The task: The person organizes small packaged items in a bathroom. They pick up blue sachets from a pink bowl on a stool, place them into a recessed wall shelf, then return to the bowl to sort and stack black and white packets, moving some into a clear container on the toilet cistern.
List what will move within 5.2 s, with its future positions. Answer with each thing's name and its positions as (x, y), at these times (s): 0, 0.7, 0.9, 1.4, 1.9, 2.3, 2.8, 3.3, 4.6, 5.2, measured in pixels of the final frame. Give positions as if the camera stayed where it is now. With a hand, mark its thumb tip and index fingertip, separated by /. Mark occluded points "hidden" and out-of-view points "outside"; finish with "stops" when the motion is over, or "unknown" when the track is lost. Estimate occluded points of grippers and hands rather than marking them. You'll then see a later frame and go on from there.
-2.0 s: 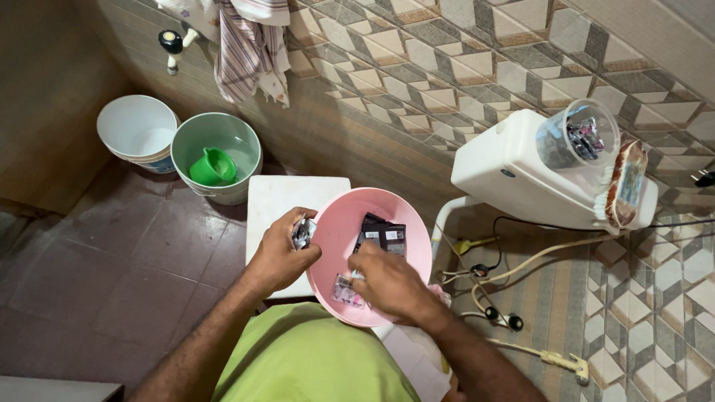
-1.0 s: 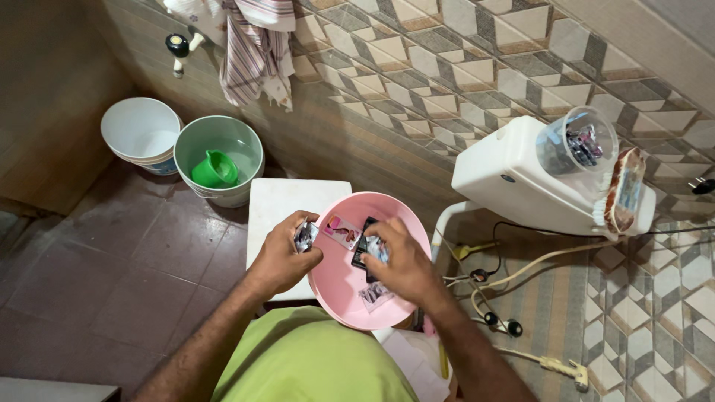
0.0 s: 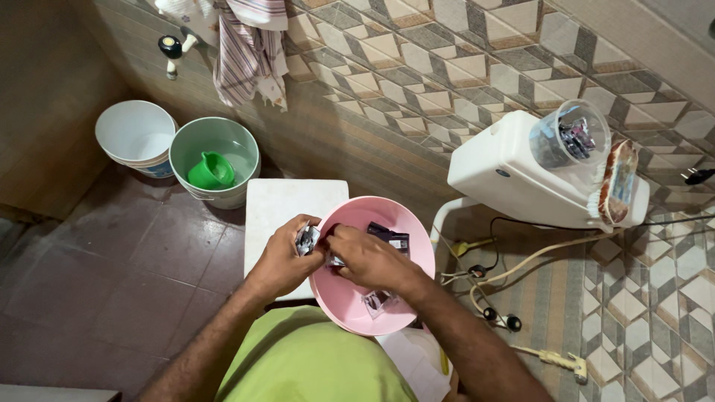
pink plastic bowl: (372, 266) (370, 263) (364, 260) (361, 259) (366, 264) (365, 267) (365, 263) (365, 265) (352, 258) (297, 252)
small bunch of silver sachets: (307, 239) (305, 239) (299, 237) (296, 234) (303, 234) (304, 235) (306, 235) (308, 235) (296, 233) (258, 252)
stack of white and pink sachets: (336, 260) (337, 261) (378, 235) (398, 258) (368, 293) hidden hidden hidden (387, 258) (371, 290)
pink and white sachet: (380, 301) (380, 301) (380, 301) (380, 301) (374, 298) (370, 305) hidden hidden (375, 252) hidden
pink printed sachet: (344, 240) (360, 244) (365, 246) hidden hidden hidden hidden hidden hidden hidden
left hand: (323, 252)/(322, 232) (318, 256)/(321, 230) (313, 251)/(313, 225) (311, 249)/(313, 225) (316, 252)/(321, 230) (317, 254)/(323, 231) (317, 253)/(321, 229) (319, 252)/(325, 229) (308, 248)/(308, 224) (271, 254)/(265, 239)
right hand: (335, 272)/(324, 244) (337, 266)/(334, 252) (363, 244)/(360, 232) (414, 239)/(402, 222) (373, 297)/(361, 284) (366, 304)/(360, 299) (364, 299)/(364, 293) (365, 300)/(363, 296) (374, 273)/(374, 268) (371, 274)/(377, 273)

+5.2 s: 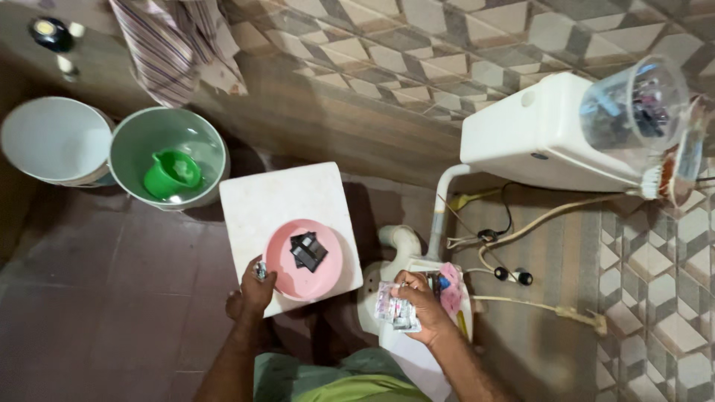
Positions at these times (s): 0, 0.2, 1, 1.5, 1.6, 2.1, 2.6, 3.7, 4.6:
pink plastic bowl: (303, 259) (294, 257) (299, 278) stops
small bunch of silver sachets: (260, 270) (254, 267) (317, 281) (338, 294) (338, 297) (380, 317) (355, 320) hidden (484, 230)
stack of white and pink sachets: (398, 307) (380, 298) (357, 293) (375, 312) (381, 313) (402, 312) (378, 319) (450, 254) (557, 215)
left hand: (276, 270)/(264, 253) (268, 269)/(252, 255) (335, 287)/(331, 266) (369, 304)/(352, 279) (372, 307)/(355, 281) (396, 340)/(382, 292) (355, 333)/(371, 289) (431, 266)/(454, 249) (504, 235)/(500, 203)
right hand: (394, 289)/(401, 286) (377, 286)/(380, 280) (344, 264)/(343, 264) (365, 279)/(354, 272) (366, 287)/(357, 278) (390, 280)/(383, 270) (373, 285)/(373, 281) (473, 225)/(452, 230) (559, 231)/(557, 190)

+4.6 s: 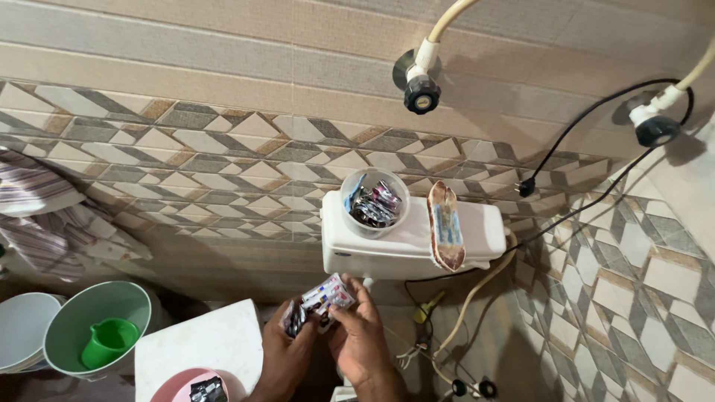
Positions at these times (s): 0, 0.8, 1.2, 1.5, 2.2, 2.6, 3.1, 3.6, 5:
small bunch of silver sachets: (295, 319) (321, 322) (327, 298) (348, 260) (349, 259) (335, 244) (315, 258) (323, 291) (289, 366)
stack of white and pink sachets: (328, 296) (385, 257) (366, 199) (360, 206) (370, 211) (367, 212) (378, 211) stops
left hand: (314, 321)/(309, 294) (330, 324)/(325, 282) (335, 308)/(332, 268) (348, 270)/(350, 227) (350, 267)/(352, 221) (355, 249)/(345, 219) (316, 239)/(331, 228) (320, 268)/(339, 262) (305, 394)/(301, 318)
right hand: (334, 309)/(342, 276) (383, 254)/(387, 231) (365, 206)/(352, 183) (356, 213)/(340, 193) (376, 212)/(359, 192) (374, 228)/(359, 190) (372, 213)/(378, 182) (317, 333)/(336, 272) (304, 375)/(297, 352)

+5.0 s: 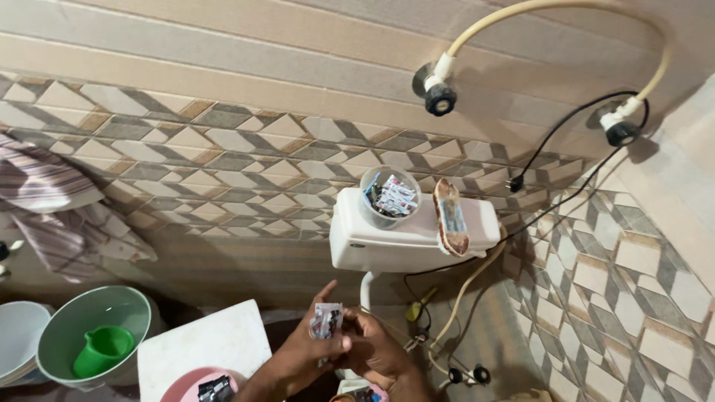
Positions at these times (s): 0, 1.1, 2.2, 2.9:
small bunch of silver sachets: (326, 322) (398, 187) (385, 197) (390, 201)
left hand: (347, 340)/(331, 283) (377, 217)/(361, 202) (373, 209)/(354, 189) (357, 221)/(334, 201)
right hand: (341, 328)/(328, 313) (399, 207)/(394, 187) (374, 183)/(369, 163) (408, 175)/(405, 161)

